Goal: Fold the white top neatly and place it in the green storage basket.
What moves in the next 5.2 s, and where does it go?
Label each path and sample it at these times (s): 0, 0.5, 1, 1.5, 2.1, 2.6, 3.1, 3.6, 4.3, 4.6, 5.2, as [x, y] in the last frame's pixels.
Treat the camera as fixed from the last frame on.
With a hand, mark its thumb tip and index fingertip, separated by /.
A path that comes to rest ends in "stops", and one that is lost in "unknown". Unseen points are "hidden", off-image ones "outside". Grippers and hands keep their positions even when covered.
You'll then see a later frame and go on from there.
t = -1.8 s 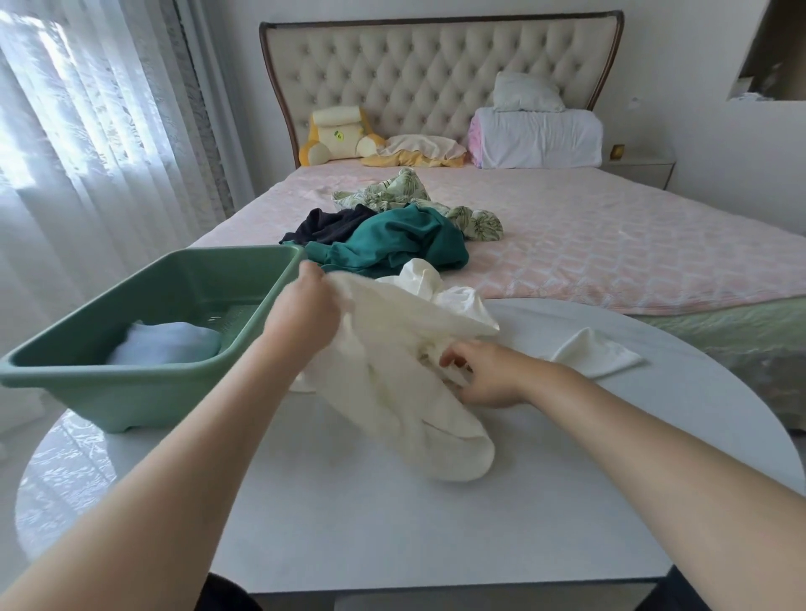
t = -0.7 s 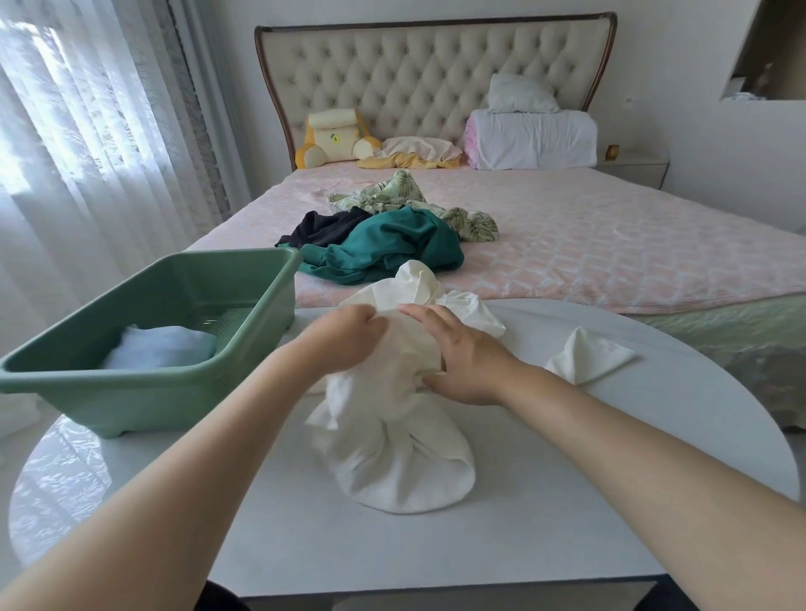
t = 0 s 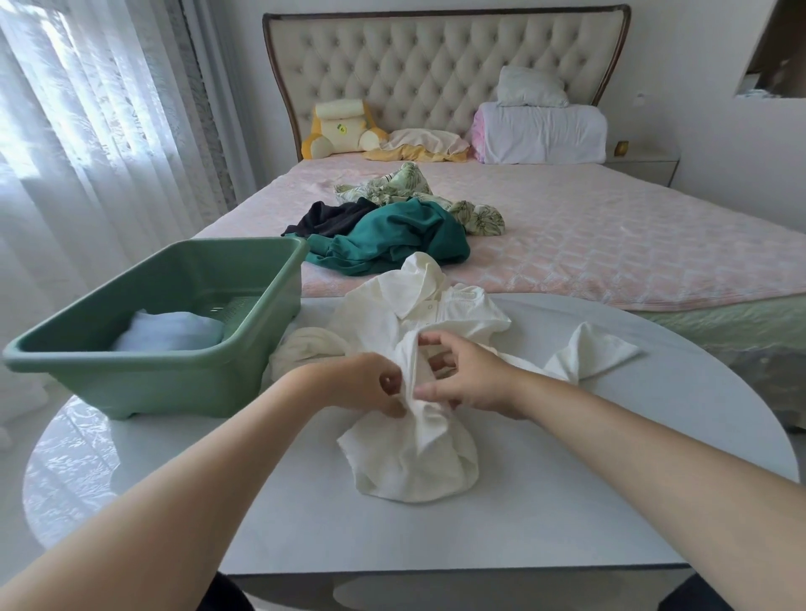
white hooded long-sleeve top: [413, 372] [421, 377] [428, 343] [433, 398] [433, 417] [424, 398] [434, 401] [431, 399] [433, 412] [435, 418] [447, 410]
left hand: [406, 413]/[390, 402] [361, 370]/[367, 340] [321, 325]/[328, 324] [354, 373]/[379, 378] [390, 325]/[402, 322] [359, 292]/[359, 287] [428, 333]/[413, 312] [417, 309]/[414, 305] [470, 356]/[459, 337] [498, 388]/[499, 362] [413, 334]/[406, 310]
right hand: [421, 394]/[411, 350] [428, 364]/[417, 343] [478, 332]/[480, 333] [444, 348]/[422, 344] [494, 315]/[489, 317] [477, 283]/[466, 279] [482, 312]/[488, 323] [472, 359]/[485, 362] [488, 333]/[467, 314] [536, 323]/[537, 325] [464, 329]/[477, 301]

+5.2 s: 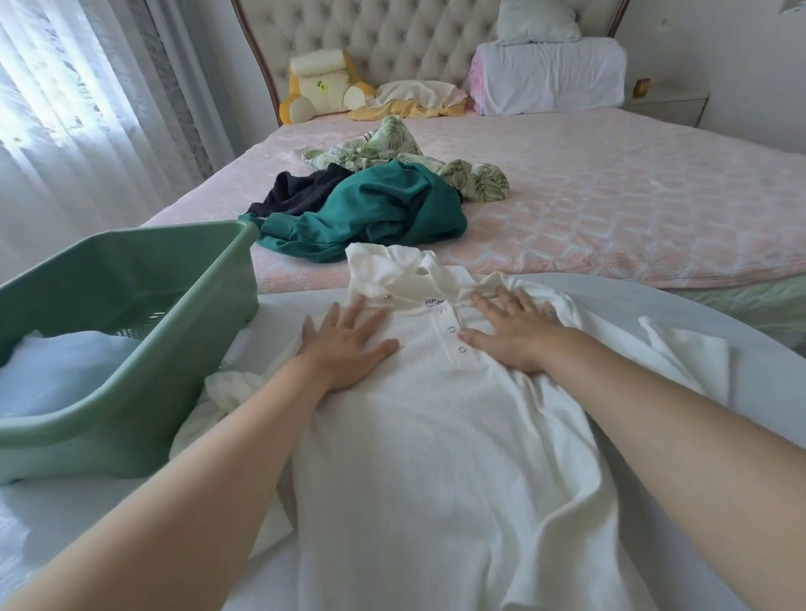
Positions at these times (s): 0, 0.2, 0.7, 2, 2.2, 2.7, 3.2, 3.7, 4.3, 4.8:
white hooded long-sleeve top: [441, 435] [440, 424] [433, 418] [460, 454] [477, 488] [462, 513] [437, 525] [425, 485] [432, 495] [437, 429]
left hand: [394, 340]/[386, 306] [393, 328]/[391, 293] [396, 323]/[389, 304] [360, 578]/[397, 571] outside outside [277, 555]/[274, 545] [193, 484]/[203, 452] [272, 405]/[274, 401] [353, 292]/[349, 264]
right hand: [459, 330]/[476, 290] [463, 323]/[475, 284] [473, 321]/[476, 299] [670, 460]/[657, 501] [715, 548]/[738, 555] [545, 526]/[577, 563] [402, 520]/[398, 533] [276, 411]/[275, 364] [310, 389]/[282, 418] [425, 273]/[411, 274]

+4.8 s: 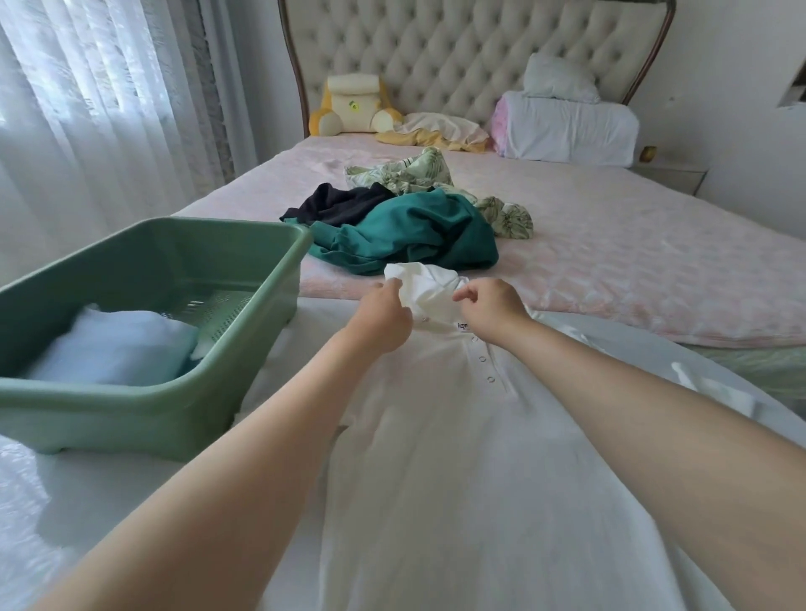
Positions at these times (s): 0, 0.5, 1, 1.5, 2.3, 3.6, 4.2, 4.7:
white hooded long-sleeve top: [466, 447] [464, 437] [472, 455] [496, 504] [489, 486] [469, 456] [491, 461] [503, 488]
left hand: [401, 307]/[397, 280] [408, 280]/[405, 275] [442, 301]/[447, 285] [454, 407]/[457, 370] [407, 329]/[420, 320] [430, 314]/[438, 310] [483, 354]/[523, 336] [459, 434]/[473, 405]
right hand: [469, 298]/[453, 297] [448, 298]/[446, 292] [490, 324]/[488, 305] [499, 384]/[504, 384] [521, 357]/[539, 382] [519, 322]/[514, 317] [529, 323]/[543, 315] [546, 401]/[487, 366]

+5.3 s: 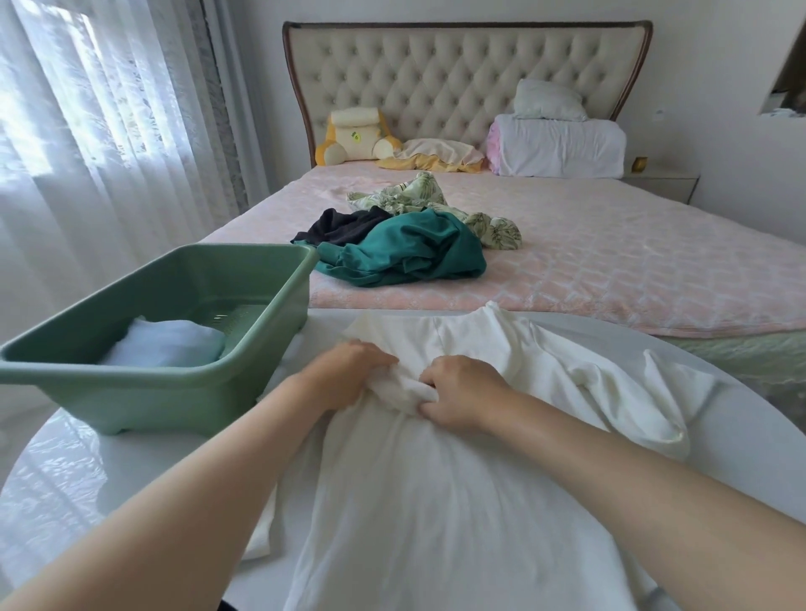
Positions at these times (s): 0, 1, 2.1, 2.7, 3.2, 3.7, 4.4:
white hooded long-sleeve top: [460, 460] [456, 452] [453, 455] [452, 456] [455, 453] [459, 436] [471, 451]
left hand: [352, 375]/[394, 362] [364, 329]/[377, 325] [401, 345]/[412, 337] [411, 360]/[394, 334] [356, 318]/[380, 299] [267, 337]/[278, 312] [363, 391]/[367, 340]
right hand: [423, 403]/[425, 396] [429, 347]/[430, 351] [436, 362]/[430, 346] [410, 370]/[425, 339] [398, 374]/[405, 345] [293, 400]/[290, 380] [407, 376]/[430, 370]

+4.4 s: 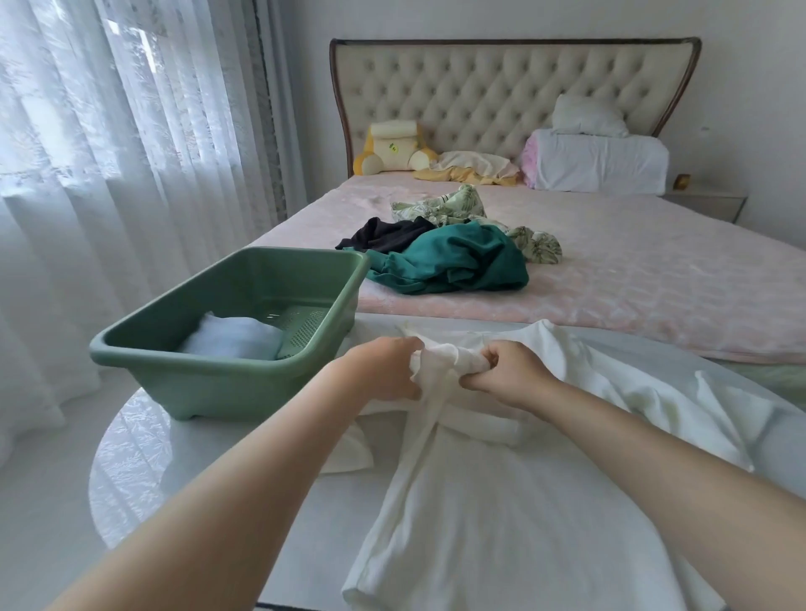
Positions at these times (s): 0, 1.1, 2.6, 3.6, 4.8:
white hooded long-sleeve top: [523, 460] [522, 467] [508, 472] [503, 462] [500, 467]
left hand: [418, 394]/[420, 345] [422, 357]/[446, 357] [389, 359]/[398, 366] [406, 355]/[375, 349] [435, 352]/[427, 353]
right hand: [460, 382]/[481, 378] [549, 376]/[546, 321] [464, 379]/[462, 384] [455, 346]/[439, 335] [539, 356]/[501, 360]

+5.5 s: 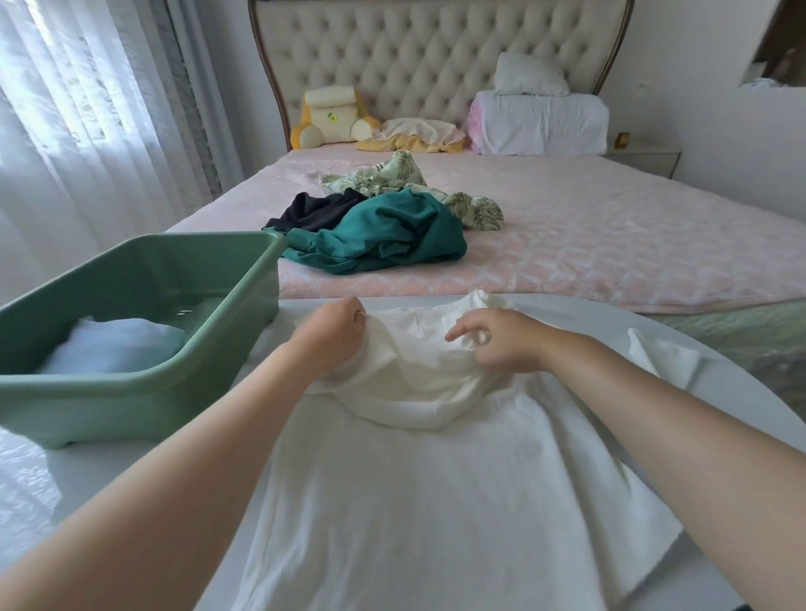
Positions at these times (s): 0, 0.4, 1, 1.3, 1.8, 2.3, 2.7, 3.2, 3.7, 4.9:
white hooded long-sleeve top: [441, 454] [443, 454] [453, 449] [445, 446] [441, 444] [446, 445] [460, 447] [473, 449] [475, 447] [471, 461]
left hand: [354, 309]/[359, 319] [374, 314]/[376, 314] [426, 385]/[432, 333] [415, 380]/[431, 375] [333, 323]/[339, 329] [406, 357]/[407, 337] [459, 344]/[474, 329] [531, 358]/[543, 342] [517, 332]/[523, 318] [538, 361]/[562, 354]
right hand: [476, 349]/[447, 346] [490, 294]/[501, 311] [501, 349]/[482, 347] [521, 325]/[518, 322] [468, 320]/[476, 324] [453, 349]/[444, 346] [543, 346]/[538, 330] [584, 322]/[596, 316] [569, 313]/[569, 314] [615, 363]/[598, 357]

